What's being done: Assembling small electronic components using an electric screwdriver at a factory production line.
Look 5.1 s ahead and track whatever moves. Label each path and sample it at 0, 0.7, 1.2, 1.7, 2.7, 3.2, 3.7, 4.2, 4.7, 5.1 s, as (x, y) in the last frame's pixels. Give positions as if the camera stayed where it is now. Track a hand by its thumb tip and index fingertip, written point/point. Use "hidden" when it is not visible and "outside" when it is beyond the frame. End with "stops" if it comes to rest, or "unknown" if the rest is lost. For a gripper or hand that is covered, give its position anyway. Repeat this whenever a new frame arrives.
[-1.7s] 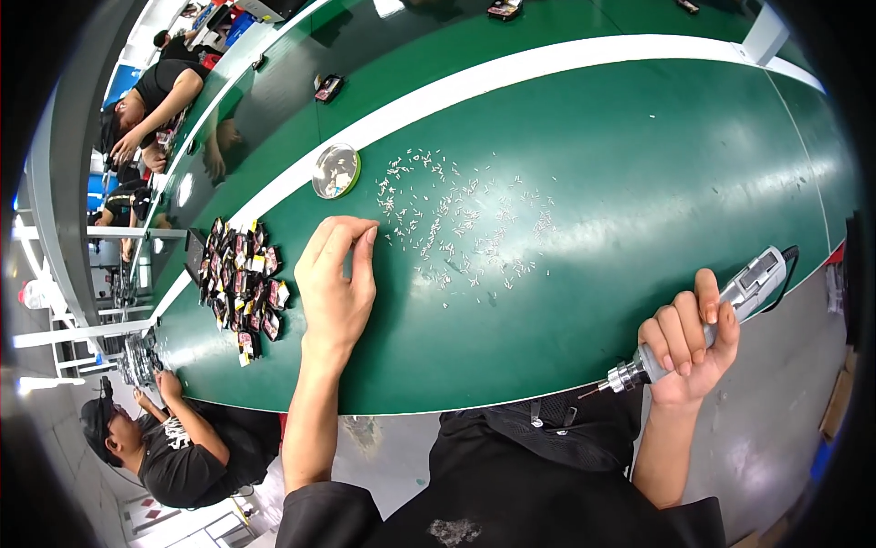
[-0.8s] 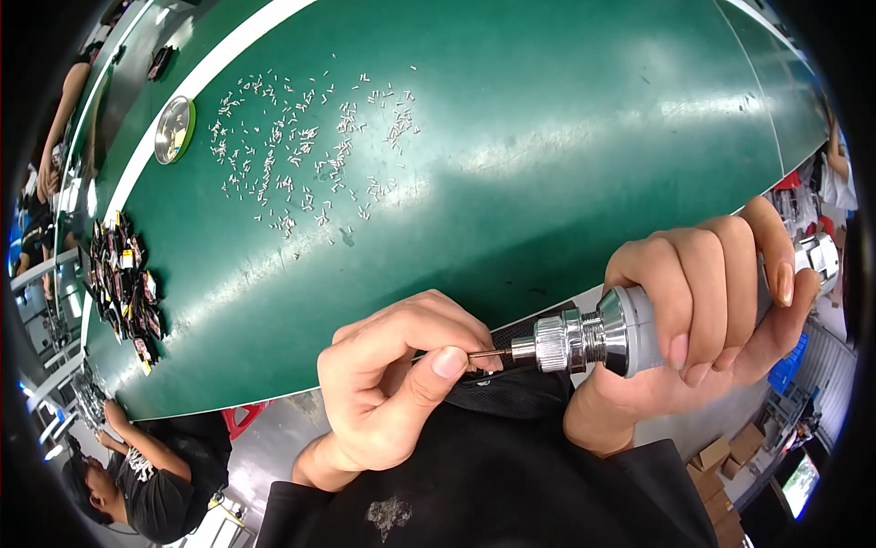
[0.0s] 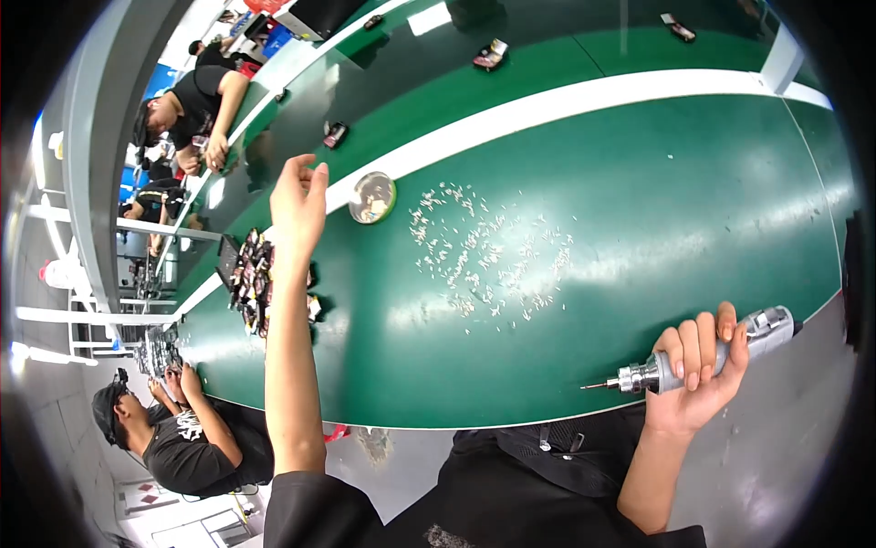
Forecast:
silver electric screwdriver: (705, 355) (718, 368) (711, 405) (680, 412) (754, 360) (740, 368) (731, 402) (725, 348) (703, 350) (703, 351)
black electronic module with battery: (334, 134) (340, 119) (654, 339) (662, 357) (648, 371) (654, 369) (641, 391) hidden hidden hidden
tiny silver screw: (583, 388) (588, 406) hidden hidden hidden hidden hidden hidden hidden hidden
left hand: (322, 168)/(311, 161) (352, 136)/(341, 115) (617, 360)/(649, 327) (625, 363)/(653, 346) (604, 392)/(634, 360) (606, 398)/(632, 363) (596, 411)/(623, 380) (248, 306)/(236, 293) (405, 272)/(405, 255) (402, 274)/(406, 256)
right hand: (745, 321)/(729, 336) (732, 341)/(714, 354) (718, 398)/(698, 412) (665, 402)/(656, 412) (808, 337)/(781, 337) (777, 359)/(758, 360) (733, 471)/(743, 432) (756, 327)/(742, 330) (735, 328)/(719, 335) (735, 332)/(719, 337)

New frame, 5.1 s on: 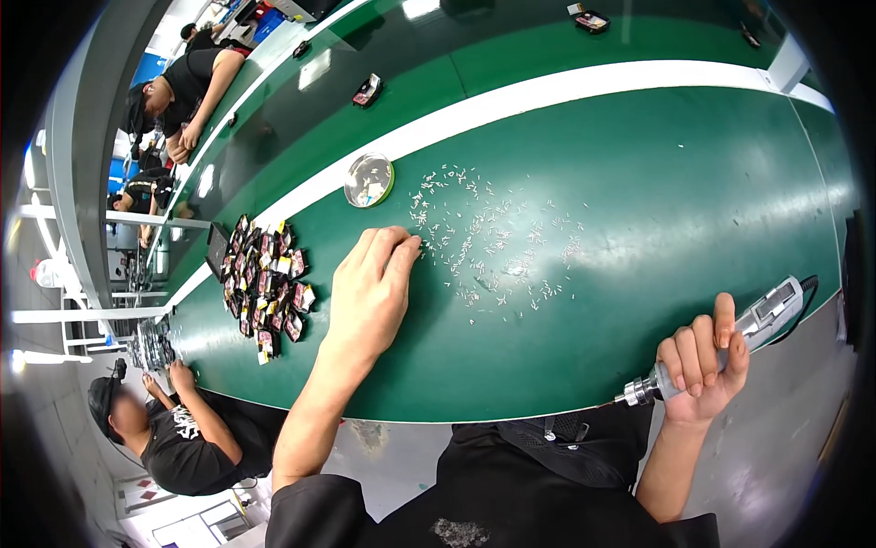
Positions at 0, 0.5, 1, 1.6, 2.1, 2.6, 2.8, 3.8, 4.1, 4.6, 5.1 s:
silver electric screwdriver: (712, 348) (712, 351) (726, 381) (727, 390) (722, 362) (700, 356) (700, 352) (711, 407) (690, 410) (724, 409) (754, 365)
black electronic module with battery: (367, 90) (367, 90) (367, 90) (367, 90) (367, 90) (367, 90) (319, 124) (644, 344) (646, 346) (645, 367) (645, 369)
tiny silver screw: hidden hidden (569, 391) (587, 404) (595, 377) (575, 385) (575, 388) (594, 458) (584, 458) (627, 409) (665, 354)
left hand: (409, 262)/(413, 244) (381, 256)/(386, 258) (557, 388)/(558, 384) (585, 401)/(583, 406) (591, 379)/(591, 359) (330, 135)/(311, 132) (331, 128)/(307, 128) (619, 356)/(646, 327) (612, 354)/(646, 332) (605, 385)/(633, 353) (608, 385)/(630, 355)
right hand: (743, 332)/(727, 335) (744, 328)/(726, 338) (797, 344)/(774, 358) (805, 362)/(780, 371) (794, 325)/(772, 338) (730, 328)/(714, 339) (724, 324)/(708, 335) (722, 399)/(703, 408) (688, 397)/(674, 409) (735, 406)/(720, 409) (823, 356)/(784, 350)

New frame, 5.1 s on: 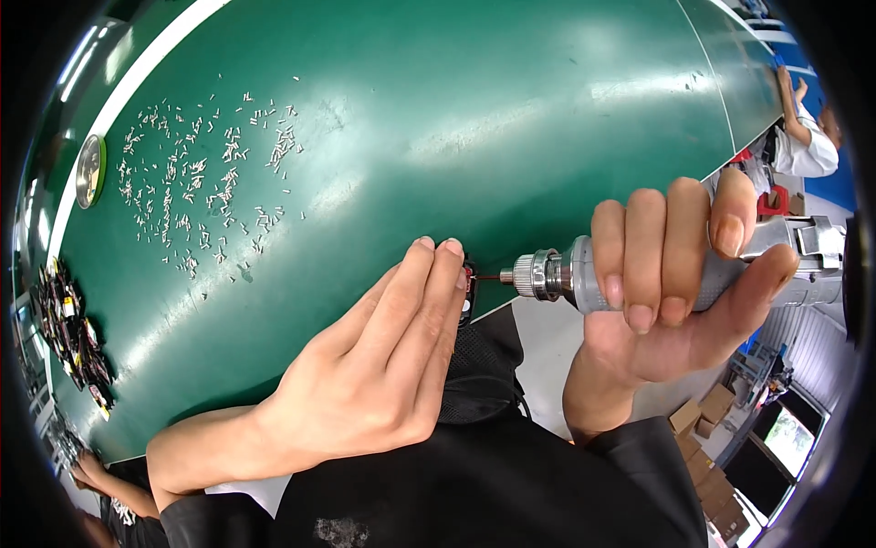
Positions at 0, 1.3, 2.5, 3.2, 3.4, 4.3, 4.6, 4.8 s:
silver electric screwdriver: (667, 271) (639, 260) (584, 270) (615, 300) (620, 285) (631, 245) (589, 246) (613, 265)
black electronic module with battery: (467, 288) (56, 351) hidden hidden hidden hidden hidden hidden
tiny silver screw: hidden hidden hidden (364, 375) (370, 373) (449, 303) (410, 319) (445, 334)
left hand: (417, 323)/(433, 276) (74, 350)/(55, 339) (238, 330)/(240, 341) (343, 367)/(383, 373) (352, 364)/(387, 374) (83, 117)/(79, 118) (101, 92)/(81, 107) (103, 87)/(90, 87)
right hand: (800, 258)/(732, 246) (708, 257)/(676, 250) (661, 194)/(631, 223) (751, 218)/(722, 242) unknown

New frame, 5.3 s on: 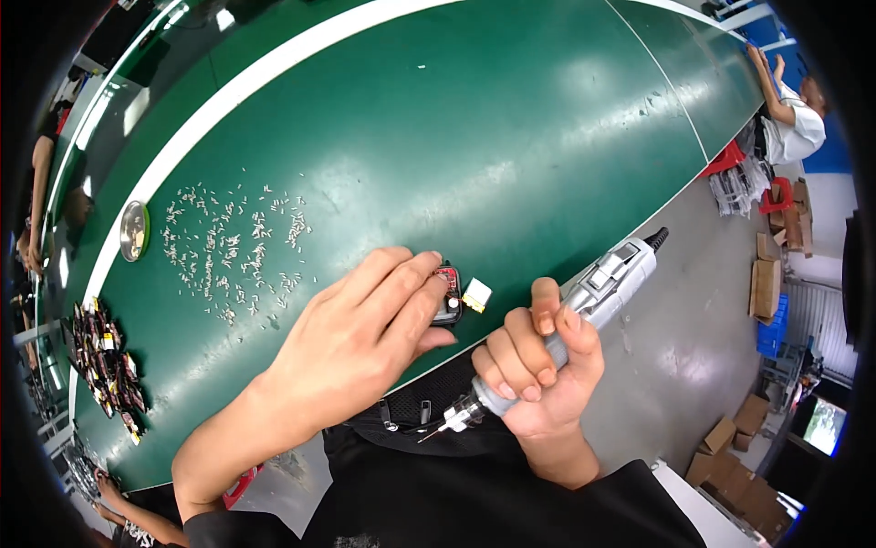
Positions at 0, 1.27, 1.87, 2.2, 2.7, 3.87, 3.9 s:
silver electric screwdriver: (554, 338) (608, 283) (562, 316) (607, 346) (528, 283) (533, 320) (532, 323)
black electronic module with battery: (448, 293) (471, 321) (471, 318) (461, 362) hidden hidden hidden
tiny silver screw: (420, 441) (466, 316) hidden hidden hidden hidden hidden
left hand: (424, 325)/(443, 279) (421, 357)/(442, 317) (430, 371)/(438, 322) (425, 396)/(437, 354) (123, 374)/(99, 362) (268, 356)/(274, 368) (280, 364)/(287, 375)
right hand: (571, 303)/(551, 327) (739, 244)/(654, 247) (611, 353)/(581, 318) (657, 431)/(653, 382) (576, 226)/(555, 250) (599, 247)/(573, 277) (607, 249)/(578, 283)

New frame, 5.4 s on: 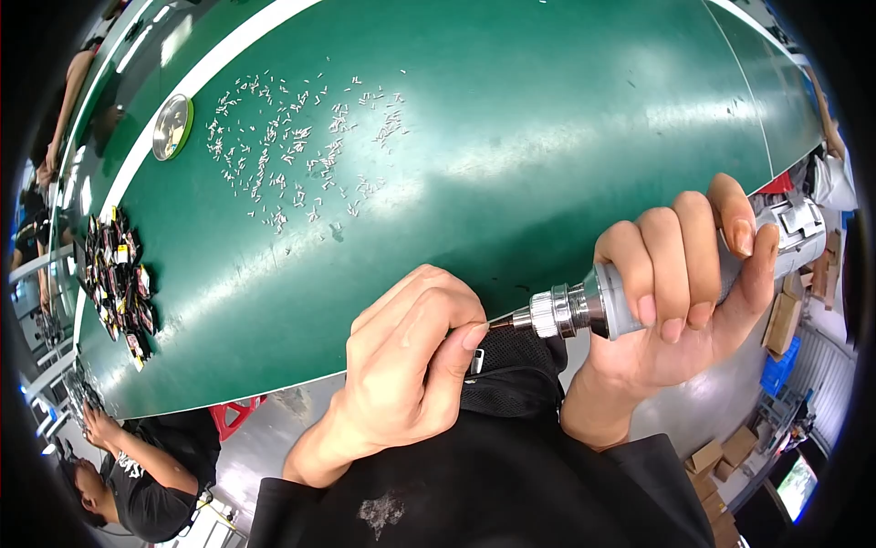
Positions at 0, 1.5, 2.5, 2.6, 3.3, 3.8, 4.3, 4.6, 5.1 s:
silver electric screwdriver: (677, 277) (653, 231) (620, 302) (625, 300) (742, 240) (727, 230) (719, 228) (719, 239) (707, 330)
black electronic module with battery: hidden outside (586, 245) (586, 246) (578, 260) (575, 258) (575, 260) (585, 259) (560, 299)
tiny silver screw: (489, 326) (493, 322) hidden hidden (601, 237) hidden hidden hidden hidden
left hand: (477, 320)/(471, 327) outside (533, 293)/(556, 240) (533, 296)/(556, 239) (508, 294)/(543, 248) (518, 286)/(545, 250) (514, 291)/(547, 248) (519, 308)/(549, 251) (513, 339)/(532, 293)
right hand: (773, 227)/(744, 250) (672, 200)/(651, 216) (590, 298)/(585, 307) (598, 307)/(591, 315) (822, 228)/(778, 213) (819, 225)/(765, 212) (813, 206)/(759, 201) (797, 237)/(739, 233) (719, 421)/(716, 388)

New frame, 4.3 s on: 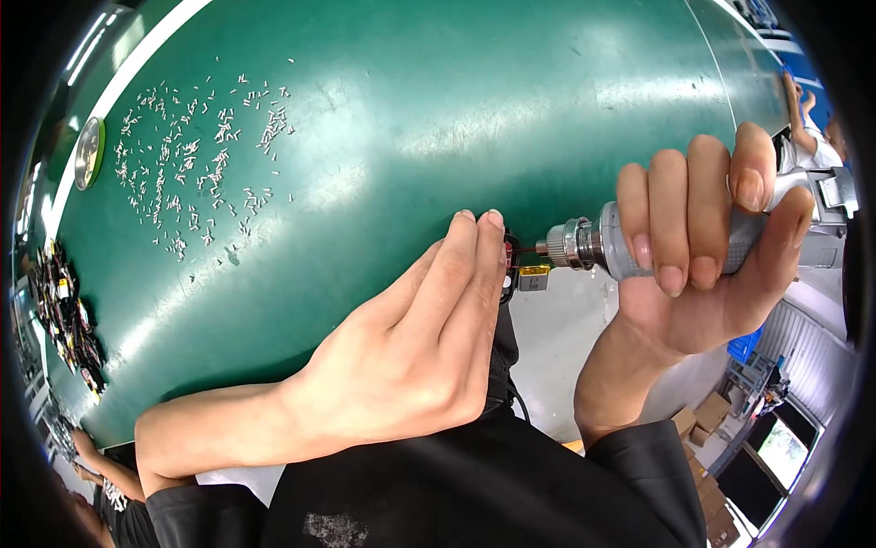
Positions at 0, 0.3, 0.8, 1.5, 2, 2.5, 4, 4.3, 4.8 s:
silver electric screwdriver: (695, 236) (699, 262) (672, 379) (572, 234) (585, 237) (581, 246) (584, 346) (586, 311) (567, 292)
black electronic module with battery: (508, 267) (519, 265) (488, 316) hidden hidden hidden hidden hidden hidden
tiny silver screw: hidden hidden hidden hidden hidden hidden (310, 384) (315, 379) (361, 351)
left hand: (440, 303)/(474, 253) (446, 323)/(477, 257) (442, 358)/(457, 308) (86, 296)/(65, 279) (128, 185)/(120, 167) (103, 179)/(99, 187) (287, 369)/(330, 381) (289, 363)/(335, 382) (361, 346)/(351, 356)
right hand: (821, 217)/(754, 206) (811, 271)/(728, 253) (681, 476)/(679, 445) (635, 181)/(608, 198) (639, 196)/(612, 211) (636, 200)/(605, 213) (797, 265)/(750, 286) (778, 220)/(736, 236) (747, 211)/(696, 241)

